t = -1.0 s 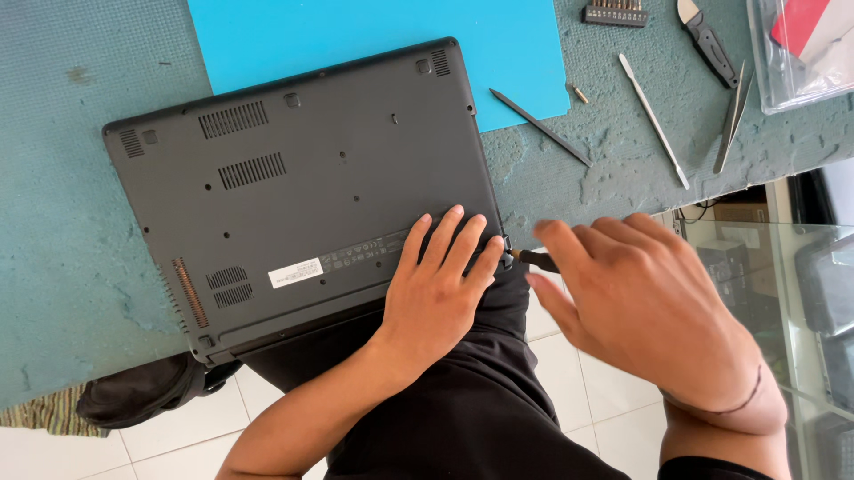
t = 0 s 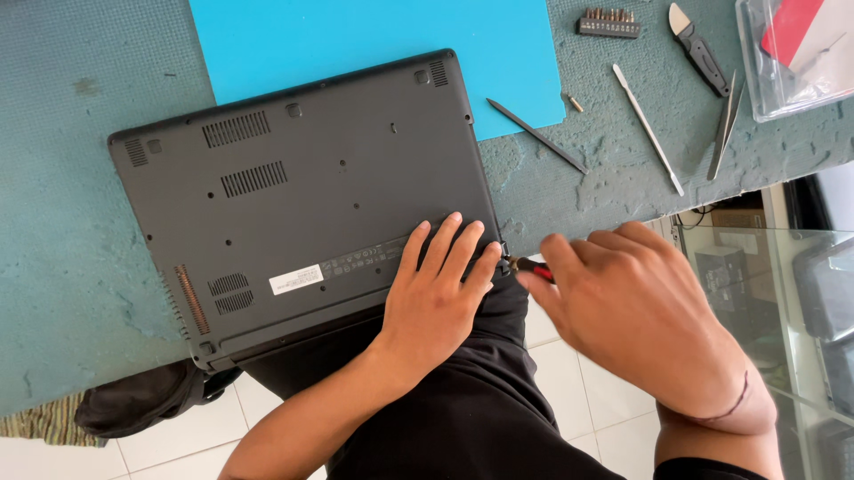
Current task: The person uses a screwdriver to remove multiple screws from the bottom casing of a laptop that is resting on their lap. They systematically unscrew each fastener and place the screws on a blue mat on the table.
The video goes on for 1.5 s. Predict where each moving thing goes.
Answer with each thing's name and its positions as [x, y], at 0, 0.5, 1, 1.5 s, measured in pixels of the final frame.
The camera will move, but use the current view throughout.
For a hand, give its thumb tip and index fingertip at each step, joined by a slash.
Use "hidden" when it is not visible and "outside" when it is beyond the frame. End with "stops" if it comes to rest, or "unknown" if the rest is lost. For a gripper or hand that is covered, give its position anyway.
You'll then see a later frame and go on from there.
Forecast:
right hand: [526, 273]/[572, 274] [543, 279]/[564, 283] [523, 278]/[574, 268] [560, 279]/[544, 243]

